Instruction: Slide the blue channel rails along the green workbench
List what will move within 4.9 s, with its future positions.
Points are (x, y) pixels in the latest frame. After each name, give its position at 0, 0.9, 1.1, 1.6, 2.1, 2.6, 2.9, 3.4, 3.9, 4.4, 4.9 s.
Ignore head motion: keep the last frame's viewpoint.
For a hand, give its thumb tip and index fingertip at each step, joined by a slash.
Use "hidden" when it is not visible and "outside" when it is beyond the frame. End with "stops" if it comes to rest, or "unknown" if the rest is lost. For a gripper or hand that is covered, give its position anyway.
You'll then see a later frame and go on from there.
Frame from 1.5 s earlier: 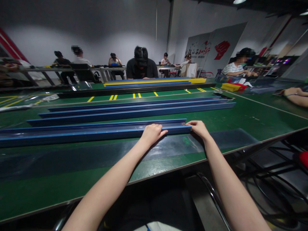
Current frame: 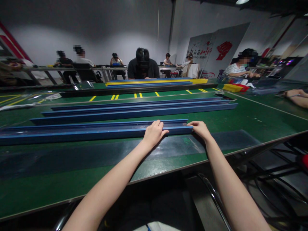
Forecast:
long blue channel rail: (95, 132) (90, 132) (88, 132) (85, 132) (82, 132) (90, 132) stops
left hand: (168, 132)/(162, 129) (164, 132)/(161, 130) (159, 132)/(156, 131) (151, 134)/(148, 131) (152, 133)/(147, 129) stops
right hand: (189, 126)/(187, 127) (185, 123)/(190, 129) (184, 122)/(190, 129) (162, 122)/(166, 127) (163, 119)/(167, 125) (177, 117)/(178, 124) (177, 117)/(179, 124) (171, 119)/(173, 124) stops

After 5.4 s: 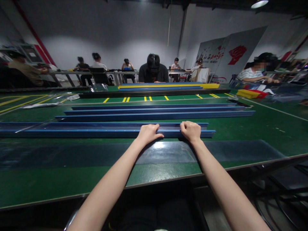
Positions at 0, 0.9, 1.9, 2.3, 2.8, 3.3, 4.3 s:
right hand: (183, 123)/(183, 128) (175, 124)/(177, 129) stops

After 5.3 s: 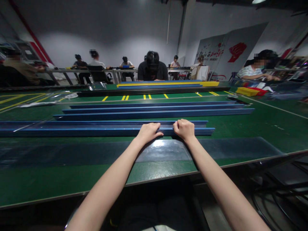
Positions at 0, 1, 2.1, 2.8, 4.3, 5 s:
long blue channel rail: (105, 129) (108, 129) (114, 129) (118, 128) stops
right hand: (176, 122)/(178, 126) (184, 121)/(185, 126) (179, 122)/(181, 128) (188, 120)/(188, 125) stops

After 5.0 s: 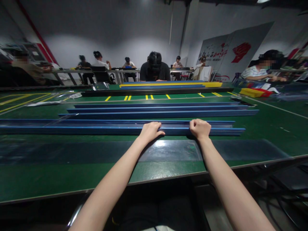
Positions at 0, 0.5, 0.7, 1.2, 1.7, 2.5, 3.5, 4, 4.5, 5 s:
long blue channel rail: (122, 128) (122, 128) (122, 128) (122, 128) (123, 128) (125, 128) (128, 128) (128, 127) (134, 128) (136, 128)
right hand: (193, 121)/(193, 125) (193, 121)/(192, 125) (193, 121)/(192, 125) (192, 121)/(192, 125) (184, 122)/(187, 128) (179, 129)/(185, 130) (183, 129)/(190, 130) (170, 130)/(177, 130) (180, 129)/(186, 130) (181, 128)/(187, 131)

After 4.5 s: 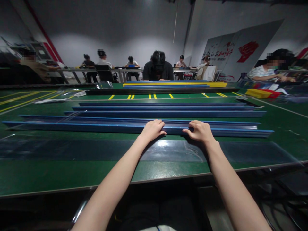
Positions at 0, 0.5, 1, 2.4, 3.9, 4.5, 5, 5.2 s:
right hand: (184, 129)/(190, 131) (185, 128)/(190, 131) (180, 128)/(181, 130) (178, 129)/(177, 128) (178, 130)/(177, 126) (179, 129)/(181, 131) (174, 130)/(176, 130) (174, 129)/(177, 130)

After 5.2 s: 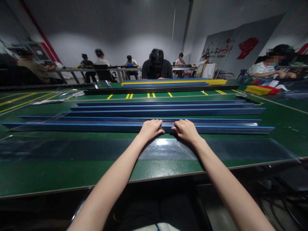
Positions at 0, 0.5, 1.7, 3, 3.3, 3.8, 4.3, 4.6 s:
long blue channel rail: (137, 126) (143, 126) (150, 126) (159, 126) stops
right hand: (172, 127)/(176, 129) (180, 126)/(184, 129) (173, 128)/(179, 128) (178, 130)/(177, 126) stops

